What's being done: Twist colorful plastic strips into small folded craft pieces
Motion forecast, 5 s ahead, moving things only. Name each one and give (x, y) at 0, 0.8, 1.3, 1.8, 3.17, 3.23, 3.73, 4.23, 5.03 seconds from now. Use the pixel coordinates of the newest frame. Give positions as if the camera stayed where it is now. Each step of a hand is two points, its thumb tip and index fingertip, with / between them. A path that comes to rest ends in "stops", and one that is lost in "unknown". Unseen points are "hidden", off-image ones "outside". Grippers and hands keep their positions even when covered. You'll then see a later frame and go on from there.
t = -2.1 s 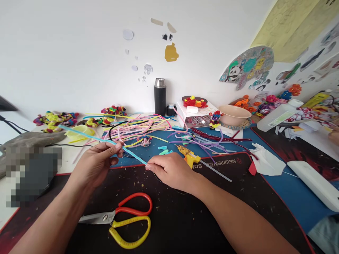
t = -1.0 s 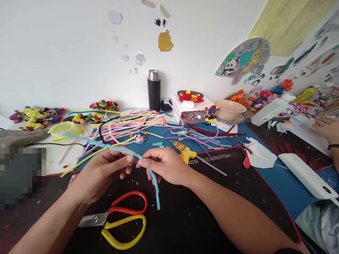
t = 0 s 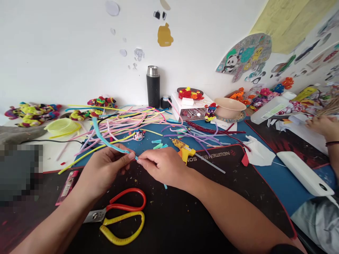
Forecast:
light blue pipe cleaner: (131, 155) (130, 157) (127, 153) (138, 160) (122, 150) (118, 148) (85, 138) (129, 155) (129, 155)
teal green pipe cleaner: (165, 147) (165, 147) (165, 147) (165, 147) (165, 147) (165, 147) hidden hidden (139, 159)
right hand: (137, 161)/(136, 165) (136, 162)/(137, 168) (135, 165)/(137, 170) (133, 162)/(138, 168) (135, 172)/(140, 176) (135, 173)/(140, 178) (147, 148)/(149, 154) (157, 147)/(157, 149) (138, 160)/(142, 162)

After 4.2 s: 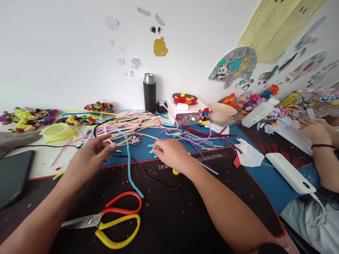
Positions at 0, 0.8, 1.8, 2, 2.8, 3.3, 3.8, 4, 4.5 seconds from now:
teal green pipe cleaner: hidden (136, 162) (134, 156) (134, 156) (129, 163) (126, 168) (133, 163) (134, 159) (130, 168)
left hand: (120, 142)/(115, 136) (142, 161)/(140, 160) (139, 164)/(130, 168) (130, 158)/(124, 163) (137, 162)/(134, 156) (136, 158)/(133, 161) unknown
right hand: (154, 150)/(153, 153) (134, 164)/(139, 166) (134, 161)/(139, 164) (137, 160)/(141, 164) (134, 164)/(138, 170) (133, 167)/(135, 168) (137, 154)/(144, 158) (141, 146)/(149, 152) (139, 149)/(146, 154)

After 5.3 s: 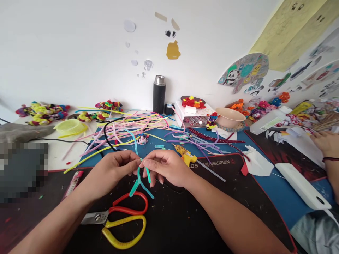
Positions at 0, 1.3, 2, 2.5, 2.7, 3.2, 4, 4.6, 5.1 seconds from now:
teal green pipe cleaner: (139, 171) (133, 168) (139, 161) (139, 161) (142, 164) (139, 161) (141, 166) (138, 163) (142, 161)
left hand: (148, 164)/(139, 170) (140, 164)/(132, 173) (138, 162)/(132, 169) (140, 161)/(134, 169) (144, 165)/(140, 168) (137, 160)/(132, 162) (143, 167)/(139, 170) (145, 161)/(138, 166) (140, 160)/(134, 166)
right hand: (141, 162)/(141, 168) (143, 164)/(148, 165) (147, 160)/(151, 162) (143, 165)/(146, 161) (141, 167)/(144, 168) (145, 159)/(146, 164) (144, 162)/(145, 166) (139, 170)/(142, 171) (145, 160)/(146, 163)

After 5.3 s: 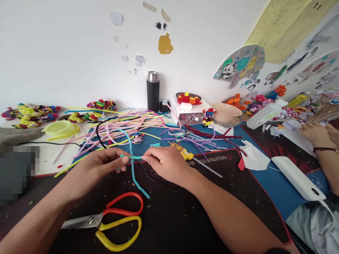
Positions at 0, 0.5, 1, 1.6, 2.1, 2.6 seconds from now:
teal green pipe cleaner: (135, 158) (134, 160) (134, 157) (126, 144) (114, 144) (112, 145)
left hand: (129, 158)/(127, 167) (129, 163)/(127, 158) (130, 158)/(128, 156) (113, 144)/(115, 143) (95, 138)/(91, 135) (92, 136)/(87, 133)
right hand: (141, 157)/(142, 161) (140, 162)/(141, 163) (138, 160)/(140, 165) (141, 147)/(142, 156) (135, 150)/(135, 155) (138, 151)/(137, 157)

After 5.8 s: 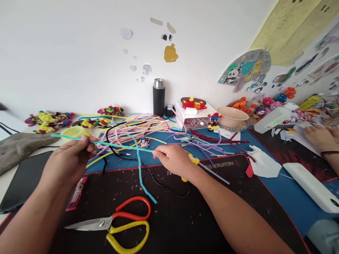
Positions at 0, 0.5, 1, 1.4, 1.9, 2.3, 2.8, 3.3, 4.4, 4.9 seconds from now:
teal green pipe cleaner: (106, 144) (107, 147) (108, 138) (104, 146) (129, 167) (142, 167) (135, 172) stops
pale mint pipe cleaner: hidden hidden hidden hidden hidden (166, 154) (157, 152) (147, 149) (143, 146) (144, 148)
left hand: (90, 137)/(85, 140) (62, 130)/(62, 133) (100, 136)/(93, 140) (108, 139)/(110, 138) (135, 152)/(128, 150) (147, 150)/(143, 147) (157, 154)/(156, 155) (151, 155)/(143, 161) (139, 150)/(131, 151) (139, 150)/(132, 150)
right hand: (154, 152)/(153, 160) (154, 153)/(153, 160) (154, 145)/(151, 153) (143, 164)/(145, 170) (155, 142)/(154, 151) (165, 130)/(162, 141) (159, 134)/(156, 145) (149, 147)/(150, 151) (150, 148)/(154, 152) (148, 147)/(149, 150)

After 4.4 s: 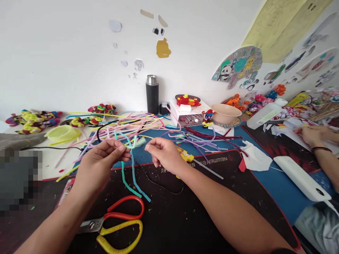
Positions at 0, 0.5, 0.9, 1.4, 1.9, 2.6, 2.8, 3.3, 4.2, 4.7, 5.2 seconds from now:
pale mint pipe cleaner: (136, 143) (136, 145) (138, 151) (135, 152) (135, 150) (139, 154) (139, 154) (136, 145) (136, 159) (132, 162) (131, 158)
left hand: (131, 147)/(124, 149) (132, 147)/(125, 149) (137, 154)/(130, 152) (141, 155)/(137, 148) unknown
right hand: (144, 146)/(148, 150) (141, 145)/(143, 147) (137, 148)/(143, 153) (140, 150)/(140, 157) (145, 144)/(145, 150) (141, 149)/(141, 156) (141, 149)/(141, 156) (149, 138)/(149, 143) (140, 153)/(140, 159) (135, 163)/(136, 170) (135, 160)/(136, 169)

